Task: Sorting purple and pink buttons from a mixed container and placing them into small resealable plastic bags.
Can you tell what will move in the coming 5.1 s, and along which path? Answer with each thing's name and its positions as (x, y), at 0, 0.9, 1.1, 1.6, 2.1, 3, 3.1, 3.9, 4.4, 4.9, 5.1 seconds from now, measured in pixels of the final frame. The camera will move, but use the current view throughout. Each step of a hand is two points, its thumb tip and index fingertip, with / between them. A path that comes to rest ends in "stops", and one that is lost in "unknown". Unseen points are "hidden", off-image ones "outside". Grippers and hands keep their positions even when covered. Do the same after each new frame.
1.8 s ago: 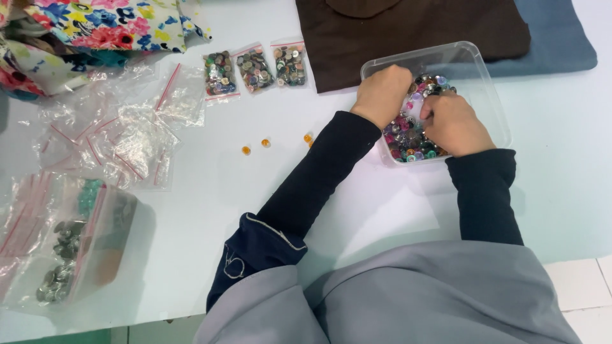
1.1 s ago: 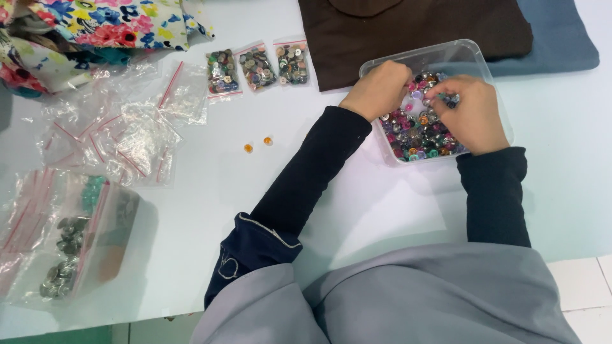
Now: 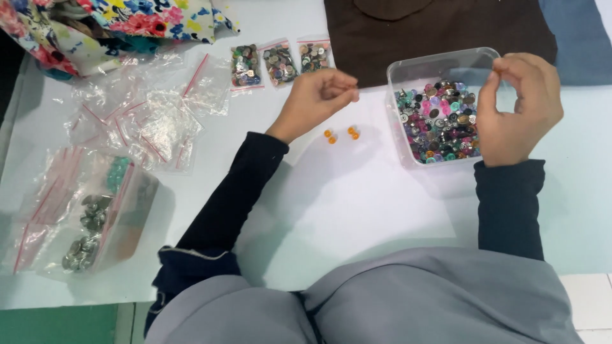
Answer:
orange button: (287, 134) (287, 134) (287, 134) (287, 134) (287, 134) hidden hidden (305, 136) (303, 137) (295, 145) (295, 145)
orange button: hidden hidden hidden (300, 135) hidden hidden hidden (307, 141) (307, 144) stops
left hand: (356, 92)/(357, 86) (265, 152)/(267, 147) (268, 149)/(272, 143) (278, 148)/(278, 136) (277, 151)/(277, 130) (276, 149)/(279, 130) (276, 149)/(278, 129) (282, 153)/(285, 133) (277, 151)/(280, 128) (377, 115)/(390, 90) (425, 131)/(437, 124)
right hand: (494, 69)/(493, 61) (284, 149)/(277, 142) (298, 149)/(291, 143) (308, 147)/(301, 141) (301, 144)/(297, 128) (303, 145)/(294, 136) (302, 145)/(296, 135) (300, 144)/(304, 133) (300, 141)/(301, 124) (418, 130)/(412, 106) (432, 160)/(433, 127)

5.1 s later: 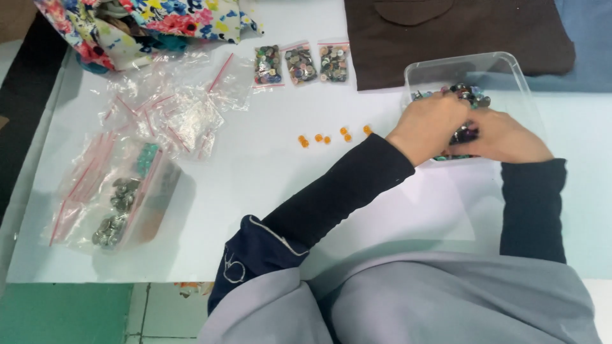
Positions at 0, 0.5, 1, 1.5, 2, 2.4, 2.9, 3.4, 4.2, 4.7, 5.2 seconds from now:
orange button: hidden hidden hidden hidden hidden hidden hidden hidden (313, 121) (266, 148) (265, 148)
orange button: hidden hidden hidden hidden (466, 117) (470, 116) hidden hidden (388, 140) hidden hidden
left hand: (440, 127)/(452, 120) (430, 114)/(437, 121) (431, 153)/(429, 143) (426, 121)/(435, 122) (444, 96)/(456, 101) (442, 100)/(465, 93) (425, 119)/(433, 125) (432, 120)/(440, 129) (322, 128)/(320, 119) (277, 151)/(273, 141) (278, 152)/(271, 132)
right hand: (446, 153)/(449, 124) (453, 136)/(445, 127) (470, 128)/(454, 118) (453, 144)/(449, 127) (468, 120)/(455, 110) (472, 118)/(460, 108) (464, 125)/(456, 118) (461, 127)/(454, 120) (392, 147)/(393, 132) (276, 149)/(273, 143) (283, 148)/(278, 142)

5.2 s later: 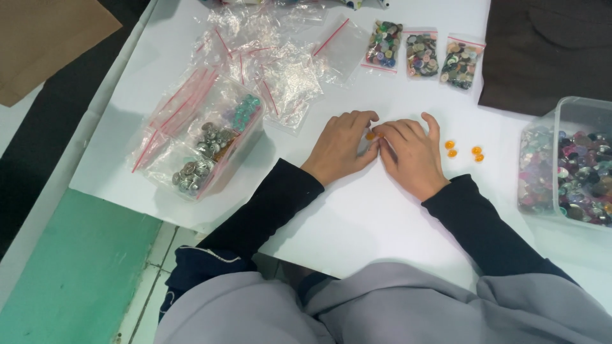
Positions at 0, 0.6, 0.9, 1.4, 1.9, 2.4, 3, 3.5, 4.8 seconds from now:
small clear zip bag: hidden hidden hidden (398, 125) (367, 175) (357, 173) (358, 170) (367, 168) (342, 136)
left hand: (376, 144)/(376, 119) (326, 116)/(336, 100) (341, 114)/(347, 103) (367, 102)/(353, 92) (343, 116)/(370, 120) (376, 142)/(394, 157) (380, 135)/(401, 149) (382, 136)/(396, 153) (339, 101)/(362, 97)
right hand: (381, 140)/(377, 132) (382, 138)/(380, 125) (386, 138)/(386, 122) (383, 155)/(381, 148) (390, 156)/(388, 173) (391, 152)/(393, 155) (389, 152)/(400, 143) (399, 145)/(397, 144) (370, 150)/(361, 143)

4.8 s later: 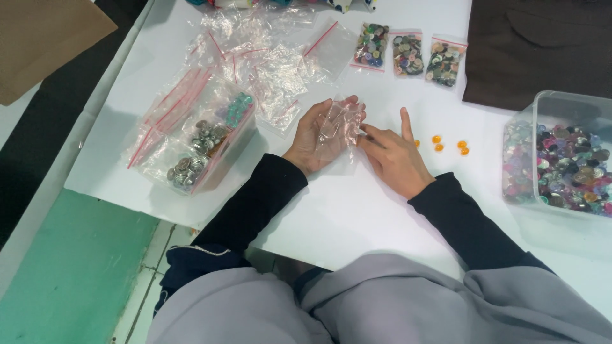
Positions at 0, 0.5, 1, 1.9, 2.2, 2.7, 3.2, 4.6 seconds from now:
small clear zip bag: (337, 134) (350, 144) (359, 152) (363, 152) (360, 160) (372, 135) (376, 150) (375, 151)
orange button: (406, 139) (406, 139) hidden hidden hidden (405, 142) (421, 132) hidden
orange button: hidden (391, 123) (384, 141) hidden hidden hidden hidden hidden
left hand: (333, 100)/(355, 97) (354, 112)/(373, 111) (378, 132)/(391, 131) (371, 123)/(385, 135) (385, 135)/(389, 154) (381, 103)/(398, 118) (388, 124)/(399, 134) (392, 128)/(403, 141)
right hand: (364, 147)/(355, 140) (389, 130)/(389, 120) (392, 139)/(387, 132) (407, 135)/(407, 127) (391, 147)/(394, 140) (404, 148)/(403, 136) (422, 137)/(427, 129) (424, 147)/(431, 135)

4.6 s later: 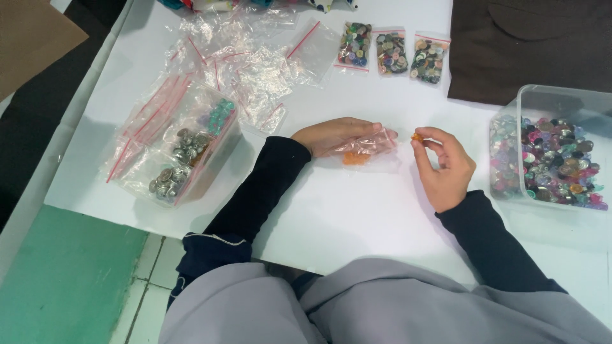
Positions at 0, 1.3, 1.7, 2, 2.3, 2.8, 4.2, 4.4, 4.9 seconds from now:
small clear zip bag: (367, 148) (386, 153) (400, 166) (399, 154) (402, 136) (413, 132) (409, 130) (410, 131) (414, 133)
left hand: (383, 125)/(395, 137) (388, 126)/(411, 126) (412, 143)/(429, 144) (404, 130)/(423, 132) (400, 122)/(419, 113) (398, 157)/(401, 140) (395, 164)/(392, 159) (394, 164)/(392, 157) (396, 159)/(394, 156)
right hand: (416, 143)/(422, 130) (437, 128)/(443, 117) (429, 141)/(430, 136) (452, 139)/(437, 135) (410, 147)/(433, 113) (414, 139)/(417, 137) (402, 154)/(399, 146) (403, 155)/(400, 149) (402, 156)/(408, 145)

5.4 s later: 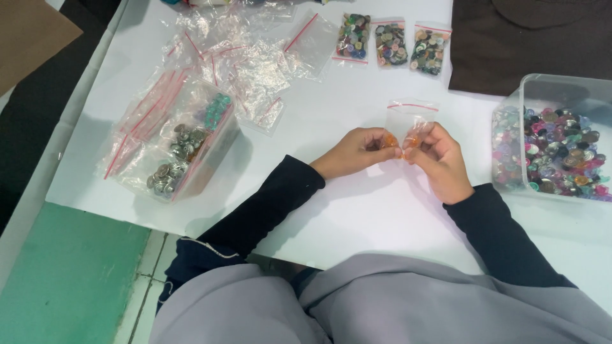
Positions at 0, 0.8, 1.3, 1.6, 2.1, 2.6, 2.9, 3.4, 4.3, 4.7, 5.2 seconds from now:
small clear zip bag: (409, 127) (411, 130) (409, 129) (411, 127) (409, 122) (408, 120) (408, 122) (410, 129) (400, 148) (391, 159) (388, 159)
left hand: (400, 152)/(396, 155) (393, 139)/(394, 136) (392, 135)/(394, 132) (396, 139)/(395, 132) (397, 151)/(393, 145) (396, 145)/(395, 138) (392, 136)/(394, 135) (390, 141)/(392, 132) (391, 143)/(393, 141) (383, 135)/(380, 141) (382, 136)/(376, 142)
right hand: (404, 150)/(410, 140) (417, 134)/(413, 129) (414, 136)/(412, 125) (412, 137)/(414, 129) (414, 136)/(412, 126) (413, 136)/(415, 123) (417, 133)/(420, 121) (399, 144)/(399, 138) (412, 135)/(411, 134) (411, 132)/(407, 141) (406, 135)/(407, 151)

